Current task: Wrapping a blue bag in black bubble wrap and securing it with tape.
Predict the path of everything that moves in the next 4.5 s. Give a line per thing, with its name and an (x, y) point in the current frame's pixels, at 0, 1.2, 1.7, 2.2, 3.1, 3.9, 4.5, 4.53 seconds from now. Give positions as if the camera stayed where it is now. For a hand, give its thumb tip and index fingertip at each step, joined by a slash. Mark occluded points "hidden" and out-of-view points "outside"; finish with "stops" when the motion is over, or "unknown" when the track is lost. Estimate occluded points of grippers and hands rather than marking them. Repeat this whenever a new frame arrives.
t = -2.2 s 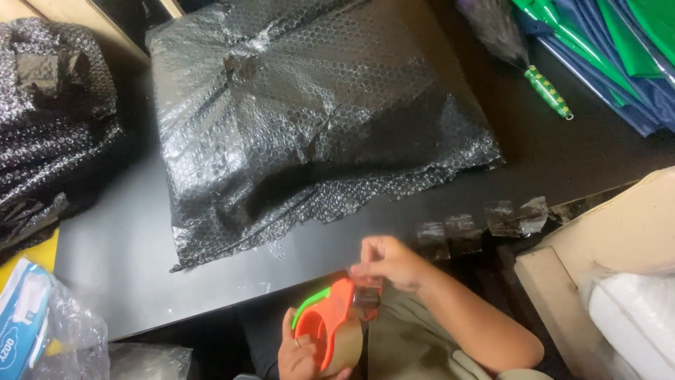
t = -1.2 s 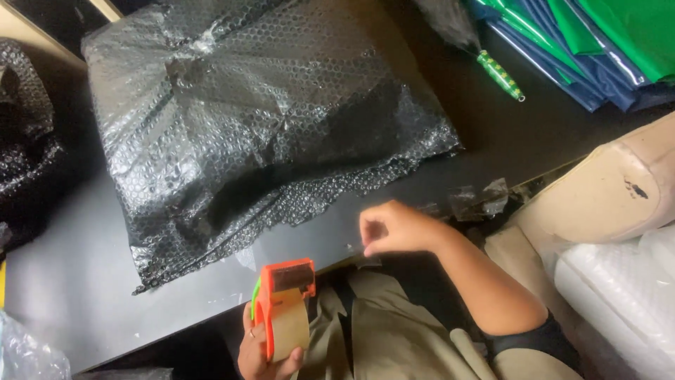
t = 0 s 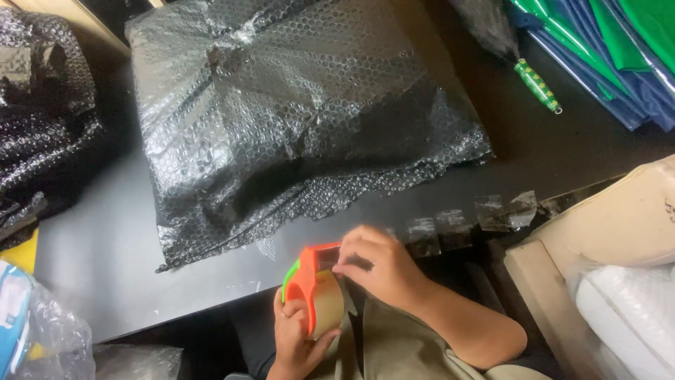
orange tape dispenser with tape roll: (314, 290) (323, 301) (325, 315) (325, 326) (116, 304) (119, 282) stops
black bubble-wrapped package: (297, 116) (297, 116) (297, 116) (297, 116) (297, 116) (299, 105) (300, 92) (299, 92)
clear tape piece: hidden (347, 268) (357, 255) (354, 284) (356, 269) (358, 259) stops
left hand: (341, 329)/(330, 317) (346, 354)/(329, 319) (330, 365)/(314, 347) (294, 337)/(284, 310) (161, 318)/(141, 341) (274, 211)/(272, 189) (303, 175)/(301, 164) (306, 175)/(301, 163)
right hand: (337, 271)/(346, 265) (352, 272)/(374, 272) (356, 239)/(369, 234) (349, 278)/(368, 261) (349, 259)/(351, 247) (331, 182)/(319, 158) (336, 208)/(327, 177) (336, 207)/(328, 177)

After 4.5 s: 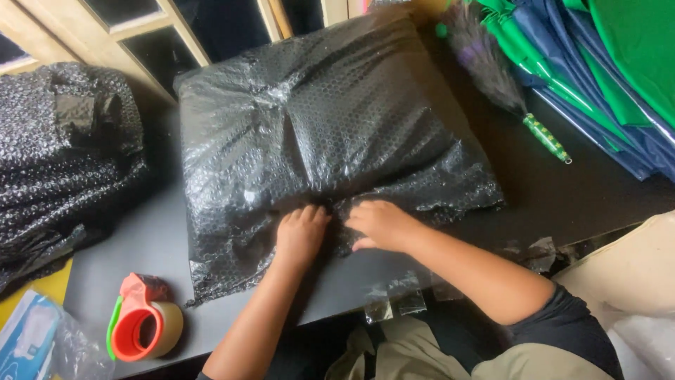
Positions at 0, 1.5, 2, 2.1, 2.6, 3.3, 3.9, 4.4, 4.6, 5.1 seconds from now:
clear tape piece: (541, 254) (541, 254) (541, 254) (541, 254) (541, 254) (541, 254) (541, 254) (541, 254) (557, 267) (518, 229)
left hand: (328, 221)/(323, 209) (329, 209)/(317, 197) (324, 175)/(321, 173) (326, 175)/(324, 169) (334, 176)/(336, 174) (337, 187)/(334, 171) (358, 205)/(345, 174) (352, 205)/(345, 175) (351, 205)/(347, 175) (345, 202)/(344, 171)
right hand: (356, 253)/(349, 224) (351, 172)/(348, 174) (340, 173)/(351, 164) (340, 173)/(353, 161) (376, 215)/(371, 204) (377, 165)/(378, 165) (489, 178)/(489, 160) (566, 271)/(569, 267) (552, 268)/(549, 268) (497, 244)/(505, 229)

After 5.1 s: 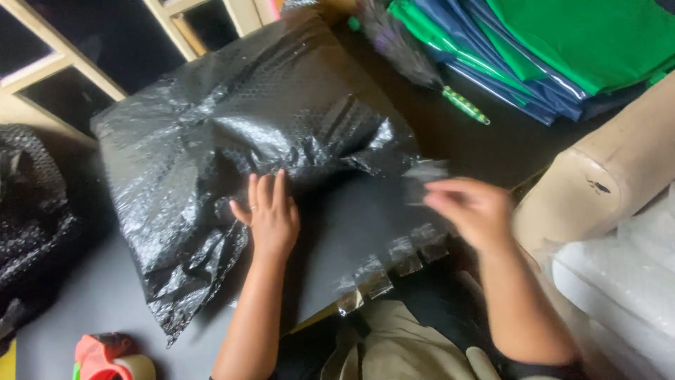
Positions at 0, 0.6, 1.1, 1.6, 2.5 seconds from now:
clear tape piece: (425, 182) (275, 173) (266, 170) (261, 167) (259, 173)
left hand: (290, 201)/(280, 171) (276, 205)/(267, 178) (277, 202)/(274, 181) (276, 205)/(259, 173) (247, 198)/(232, 180)
right hand: (425, 202)/(429, 187) (281, 181)/(283, 171) (267, 186)/(272, 187) (270, 177)/(259, 170) (285, 210)/(268, 153)

